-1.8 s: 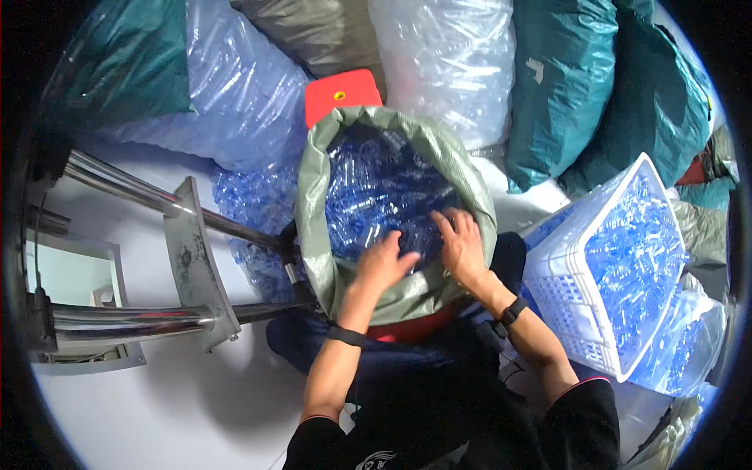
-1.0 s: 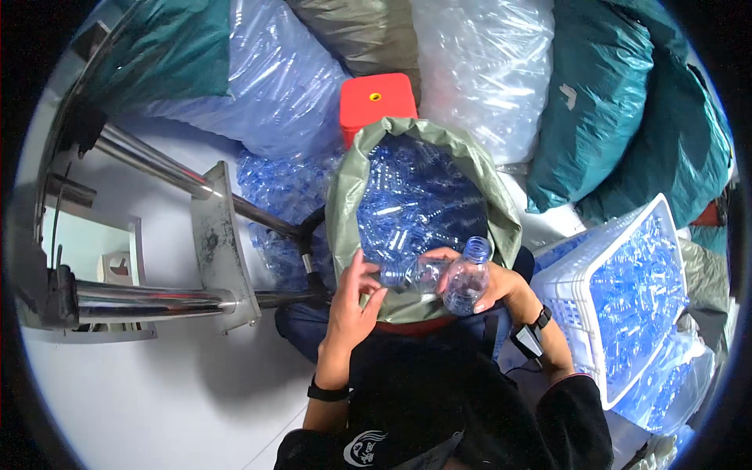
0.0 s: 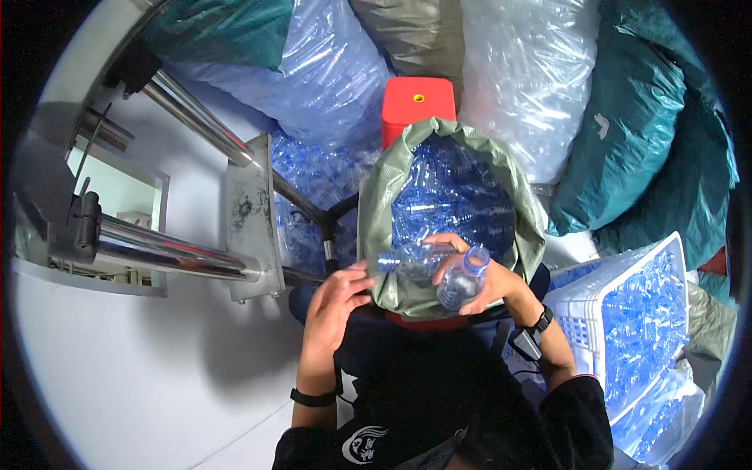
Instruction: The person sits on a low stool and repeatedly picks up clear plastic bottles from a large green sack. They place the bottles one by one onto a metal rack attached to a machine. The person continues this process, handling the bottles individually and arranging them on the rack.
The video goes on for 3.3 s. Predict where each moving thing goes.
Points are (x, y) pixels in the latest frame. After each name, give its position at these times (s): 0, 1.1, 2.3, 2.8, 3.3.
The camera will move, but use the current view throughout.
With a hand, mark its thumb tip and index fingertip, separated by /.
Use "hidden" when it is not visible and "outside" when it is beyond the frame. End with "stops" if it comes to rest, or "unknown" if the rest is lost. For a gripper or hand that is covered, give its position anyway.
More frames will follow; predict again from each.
clear plastic bottle: (414, 260) outside hidden hidden hidden
clear plastic bottle: (463, 280) (275, 74) (110, 141) stops
left hand: (342, 280)/(362, 273) (362, 305)/(373, 303) (399, 298)/(397, 291) (411, 230)/(382, 217) (394, 133)/(347, 82)
right hand: (462, 318)/(430, 266) (221, 101)/(239, 34) (446, 233)/(449, 208) (409, 226)/(448, 230) (455, 203)/(456, 185)

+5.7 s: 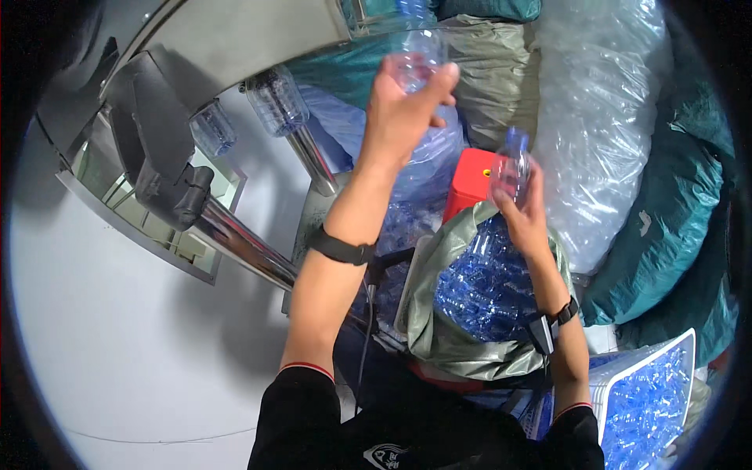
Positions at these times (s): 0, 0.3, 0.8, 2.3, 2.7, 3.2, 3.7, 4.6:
clear plastic bottle: (416, 52) (302, 94) (302, 94) hidden hidden hidden hidden hidden
clear plastic bottle: (511, 172) (465, 45) (341, 83) hidden hidden hidden hidden hidden
clear plastic bottle: hidden hidden hidden hidden (454, 318) (427, 59) (425, 54) hidden
clear plastic bottle: hidden hidden hidden hidden (514, 306) (528, 105) (495, 64) (207, 122)
left hand: (461, 84)/(433, 73) (348, 102)/(348, 96) (436, 311)/(417, 294) (458, 334)/(463, 319) (448, 335)/(448, 301) (458, 86)/(437, 76) (447, 83)/(414, 52) (457, 312)/(459, 297)
right hand: (496, 194)/(517, 158) (433, 72)/(482, 31) (318, 93)/(365, 43) (499, 340)/(511, 315) (503, 320)/(518, 307) (499, 128)/(529, 100) (457, 70)/(518, 56) (471, 265)/(454, 253)

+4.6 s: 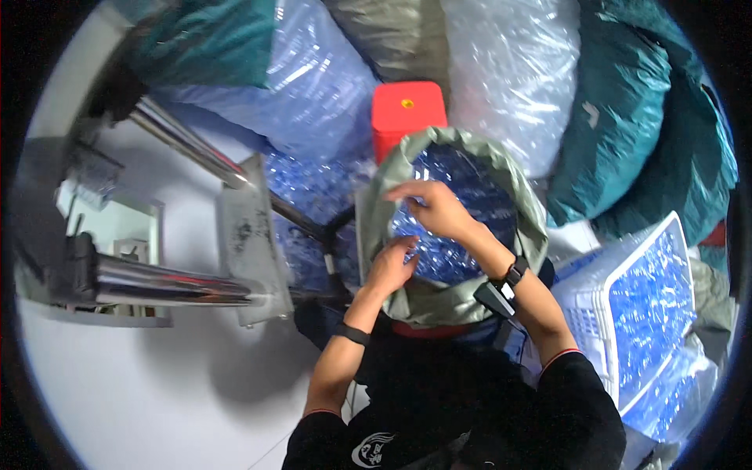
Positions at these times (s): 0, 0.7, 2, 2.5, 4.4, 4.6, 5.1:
clear plastic bottle: hidden (463, 254) (91, 192) hidden hidden hidden hidden
left hand: (418, 257)/(415, 241) (443, 270)/(433, 264) (397, 245)/(387, 228) (406, 209)/(385, 190) (409, 236)/(410, 220) (393, 229)/(388, 209) (406, 204)/(387, 173)
right hand: (413, 206)/(390, 198) (453, 259)/(477, 238) (377, 175)/(350, 161) (434, 185)/(443, 187) (431, 203)/(431, 195) (422, 194)/(440, 191) (437, 207)/(442, 188)

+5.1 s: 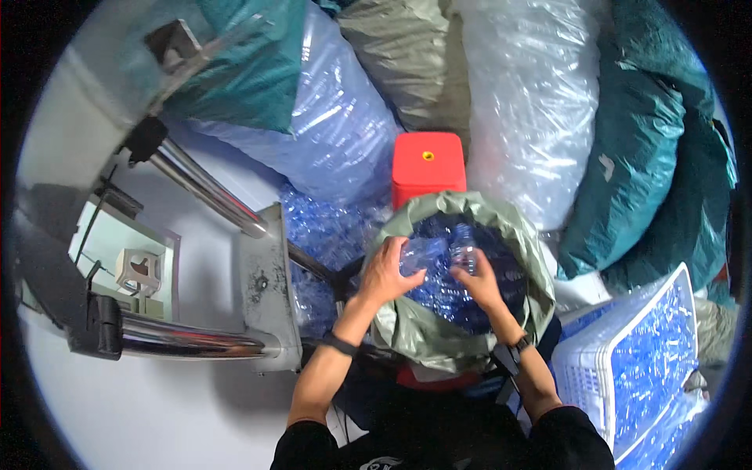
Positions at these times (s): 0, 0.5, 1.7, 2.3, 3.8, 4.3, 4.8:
clear plastic bottle: (421, 254) (287, 51) hidden hidden hidden hidden hidden
clear plastic bottle: (464, 251) (385, 45) hidden hidden hidden hidden hidden
left hand: (422, 269)/(405, 238) (311, 64)/(291, 53) (409, 246)/(400, 222) (367, 234)/(332, 197) (413, 290)/(417, 270) (413, 285)/(416, 261) (416, 256)/(392, 219)
right hand: (451, 269)/(458, 251) (344, 84)/(420, 20) (429, 219)/(431, 232) (443, 228)/(447, 194) (458, 280)/(467, 255) (446, 276)/(462, 254) (478, 317)/(480, 286)

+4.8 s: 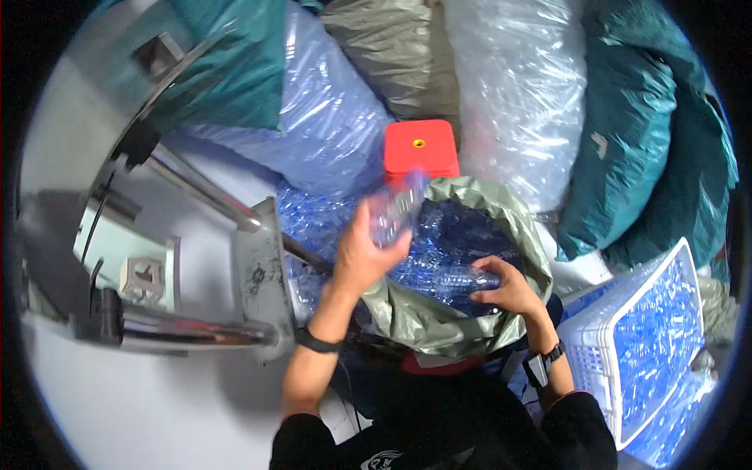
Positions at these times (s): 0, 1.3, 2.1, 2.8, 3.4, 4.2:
clear plastic bottle: (396, 211) (228, 104) (190, 132) (190, 132) hidden hidden
clear plastic bottle: (468, 283) (298, 29) (293, 32) (159, 165) hidden hidden
left hand: (406, 238)/(379, 203) (265, 116)/(202, 110) (200, 163)/(209, 131) (394, 281)/(367, 256) (421, 285)/(417, 268) (411, 286)/(385, 262)
right hand: (474, 298)/(474, 267) (267, 52)/(316, 3) (265, 61)/(324, 10) (195, 149)/(204, 102) (426, 247)/(419, 229) (448, 298)/(458, 274)

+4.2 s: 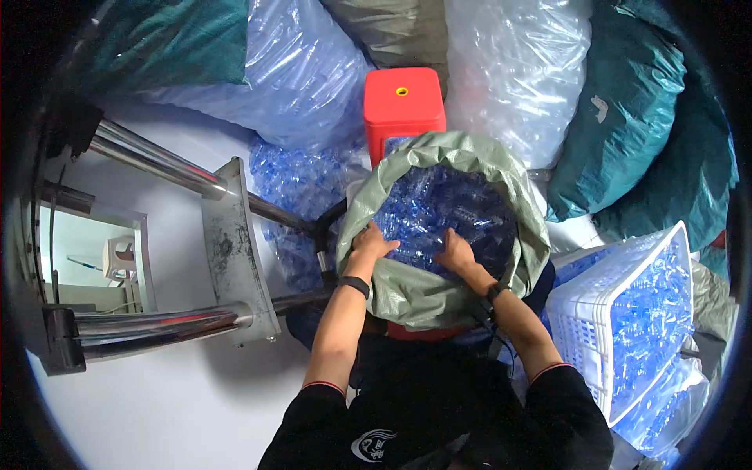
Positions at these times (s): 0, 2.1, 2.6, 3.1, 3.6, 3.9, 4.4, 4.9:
clear plastic bottle: (437, 243) (61, 231) hidden hidden hidden hidden hidden hidden
clear plastic bottle: hidden hidden hidden (416, 278) (404, 286) (321, 108) (73, 198) hidden
clear plastic bottle: hidden hidden hidden (428, 251) (427, 283) (432, 270) (426, 279) outside
left hand: (395, 245)/(366, 219) (391, 298)/(380, 272) (406, 288)/(401, 245) (413, 290)/(408, 265) (414, 303)/(393, 270) (361, 146)/(310, 99) (276, 226)/(255, 169) (267, 18)/outside
right hand: (434, 257)/(444, 231) (289, 269)/(288, 264) (419, 264)/(419, 237) (440, 249)/(432, 248) (433, 263)/(418, 271) (435, 269)/(442, 250) (428, 272)/(432, 259) (435, 255)/(440, 221)

